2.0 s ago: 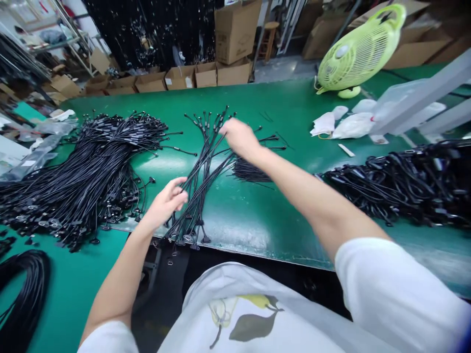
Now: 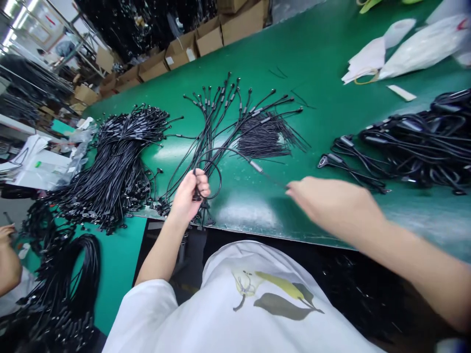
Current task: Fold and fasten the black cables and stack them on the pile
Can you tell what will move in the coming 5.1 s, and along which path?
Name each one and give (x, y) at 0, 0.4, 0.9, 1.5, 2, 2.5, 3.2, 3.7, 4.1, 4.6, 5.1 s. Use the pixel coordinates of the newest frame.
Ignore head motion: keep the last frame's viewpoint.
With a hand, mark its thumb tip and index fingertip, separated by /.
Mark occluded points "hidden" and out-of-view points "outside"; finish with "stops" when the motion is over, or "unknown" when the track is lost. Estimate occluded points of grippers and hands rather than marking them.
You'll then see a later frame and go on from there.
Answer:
black cable: (217, 167) (250, 197) (248, 189) (258, 205) (265, 218) (272, 213) (267, 209) (254, 205) (239, 202) (255, 191) (245, 200)
folded black cable bundle: (352, 175) (352, 175) (352, 175) (352, 175) (352, 175) (352, 175) (354, 160) (417, 131) hidden hidden hidden
black twist tie: hidden hidden hidden hidden hidden hidden hidden hidden (300, 142) (251, 191) (249, 192)
left hand: (196, 173)/(204, 177) (247, 203)/(251, 204) (233, 184)/(241, 197) (270, 220)/(268, 212) (270, 218)/(271, 227) (276, 218)/(277, 226) (264, 211)/(265, 221) (257, 206)/(255, 216) (240, 204)/(243, 214) (252, 192)/(259, 189) (249, 201)/(253, 188)
right hand: (288, 197)/(290, 199) (256, 191)/(255, 187) (264, 176)/(262, 188) (256, 180)/(260, 185) (257, 173)/(252, 188) (281, 166)/(277, 187) (354, 168)/(353, 154) (394, 130)/(391, 124) (310, 143)/(309, 145) (261, 202)/(259, 203) (257, 206)/(258, 206)

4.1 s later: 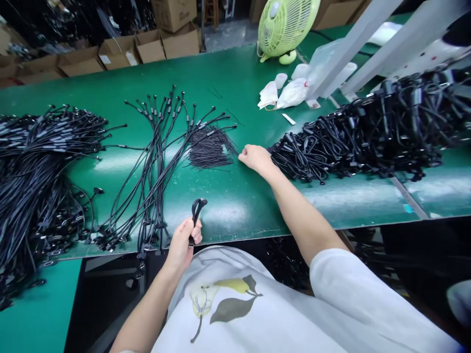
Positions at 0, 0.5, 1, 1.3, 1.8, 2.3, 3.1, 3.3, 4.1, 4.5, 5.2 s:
black cable: (195, 218) (208, 203) (200, 213) (209, 218) (200, 206) (200, 226) (198, 209) (209, 218) (219, 222) (218, 209) (222, 214)
black twist tie: (237, 155) (205, 203) (203, 205) (202, 206) (200, 207) (199, 225) (201, 219) (204, 217) (214, 211) (219, 209) hidden
left hand: (196, 220)/(200, 228) (205, 205)/(211, 201) (204, 213)/(207, 199) (209, 218)/(210, 198) (191, 203)/(207, 209) (195, 212)/(218, 221) (203, 216)/(210, 218) (211, 220)/(212, 218) (225, 233)/(224, 223) (214, 211)/(211, 204) (224, 215)/(219, 216)
right hand: (243, 155)/(243, 157) (214, 213)/(213, 214) (212, 218)/(213, 217) (217, 216)/(220, 217) (201, 206)/(208, 215) (205, 223)/(210, 230) (212, 225)/(216, 233) (210, 222)/(214, 211) (224, 224)/(226, 221) (226, 214)/(225, 208) (220, 219)/(222, 214)

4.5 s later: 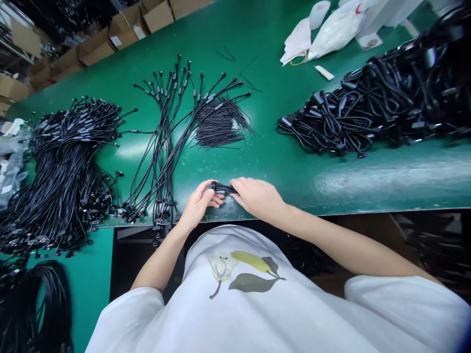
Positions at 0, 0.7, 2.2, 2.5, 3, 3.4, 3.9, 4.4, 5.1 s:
black cable: hidden hidden hidden (165, 158) (102, 127) (152, 166) (141, 119) (158, 160) (158, 173)
left hand: (217, 190)/(217, 184) (229, 194)/(226, 196) (143, 195)/(142, 184) (153, 195)/(149, 184) (78, 187)/(81, 187) (89, 183)/(106, 184) (80, 178)/(92, 182) (122, 203)/(130, 205) (125, 184)/(136, 178)
right hand: (231, 194)/(232, 187) (226, 198)/(229, 194) (203, 133)/(202, 130) (175, 123)/(178, 124) (124, 69)/(168, 51) (221, 174)/(231, 171) (229, 139)/(231, 133) (241, 182)/(246, 180) (237, 171)/(230, 169)

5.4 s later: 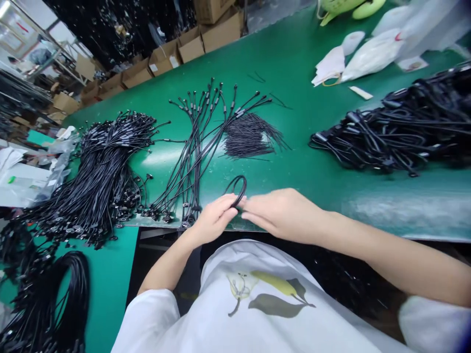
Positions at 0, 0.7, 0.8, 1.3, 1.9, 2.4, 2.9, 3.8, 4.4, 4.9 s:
black cable: (236, 192) (239, 194) (239, 197) (254, 196) (256, 207) (232, 188) (228, 183) (252, 219) (256, 213) (252, 200)
left hand: (236, 207)/(241, 206) (229, 196)/(237, 203) (236, 201)/(242, 207) (260, 206)/(259, 202) (259, 208)/(262, 217) (232, 186)/(240, 190) (225, 186)/(240, 185) (258, 216)/(253, 227) (258, 214)/(255, 225) (249, 203)/(247, 214)
right hand: (246, 216)/(251, 219) (251, 172)/(247, 187) (247, 181)/(243, 188) (242, 175)/(245, 168) (245, 169)/(240, 172) (244, 210)/(239, 199) (231, 207)/(225, 205) (252, 218)/(261, 212) (264, 212)/(270, 216) (274, 173)/(273, 175)

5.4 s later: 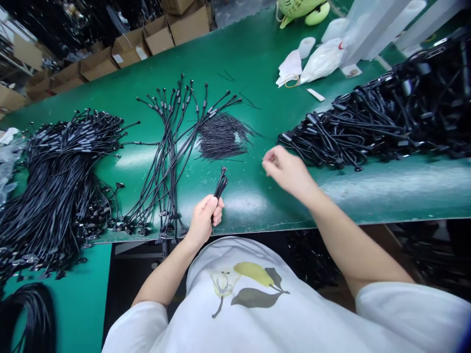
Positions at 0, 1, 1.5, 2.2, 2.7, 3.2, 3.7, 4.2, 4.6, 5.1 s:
black cable: (219, 191) (223, 215) (217, 196) (223, 206) (228, 207) (225, 190) (383, 97) hidden hidden hidden
black cable: hidden hidden hidden hidden hidden hidden hidden hidden (140, 183) (124, 142)
black twist tie: (263, 165) (233, 185) (217, 196) (224, 207) (228, 208) hidden hidden hidden hidden hidden
left hand: (219, 195)/(223, 204) (228, 217)/(221, 220) (218, 200)/(224, 187) (224, 221)/(233, 231) (225, 217)/(229, 210) (229, 198)/(229, 193) (214, 212)/(220, 203) (142, 197)/(143, 193) (132, 197)/(140, 189) (119, 201)/(128, 199)
right hand: (260, 164)/(259, 163) (225, 220)/(226, 216) (219, 200)/(224, 204) (222, 201)/(228, 211) (223, 210)/(228, 219) (228, 216)/(226, 195) (361, 114)/(350, 102) (255, 149)/(242, 143) (160, 175)/(151, 168) (114, 53)/(135, 61)

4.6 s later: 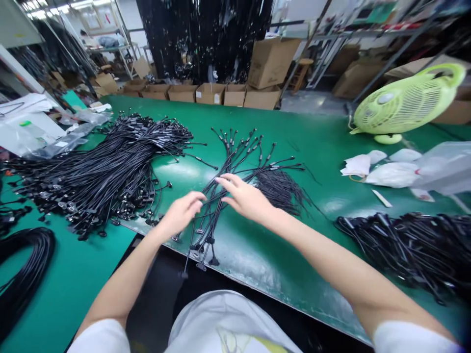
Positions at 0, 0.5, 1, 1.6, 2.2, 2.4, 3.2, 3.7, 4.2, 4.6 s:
black cable: (206, 192) (222, 157) (245, 162) (254, 213) (261, 209) (268, 211) (274, 243) (283, 272) (303, 281) (301, 281)
left hand: (197, 202)/(203, 197) (185, 198)/(188, 200) (159, 208)/(161, 220) (231, 208)/(241, 211) (238, 204)/(244, 196) (262, 213)/(265, 211) (265, 237)/(265, 244) (289, 291)/(278, 290) (299, 278)/(303, 295) (304, 281)/(298, 297)
right hand: (225, 195)/(219, 184) (268, 104)/(263, 111) unknown

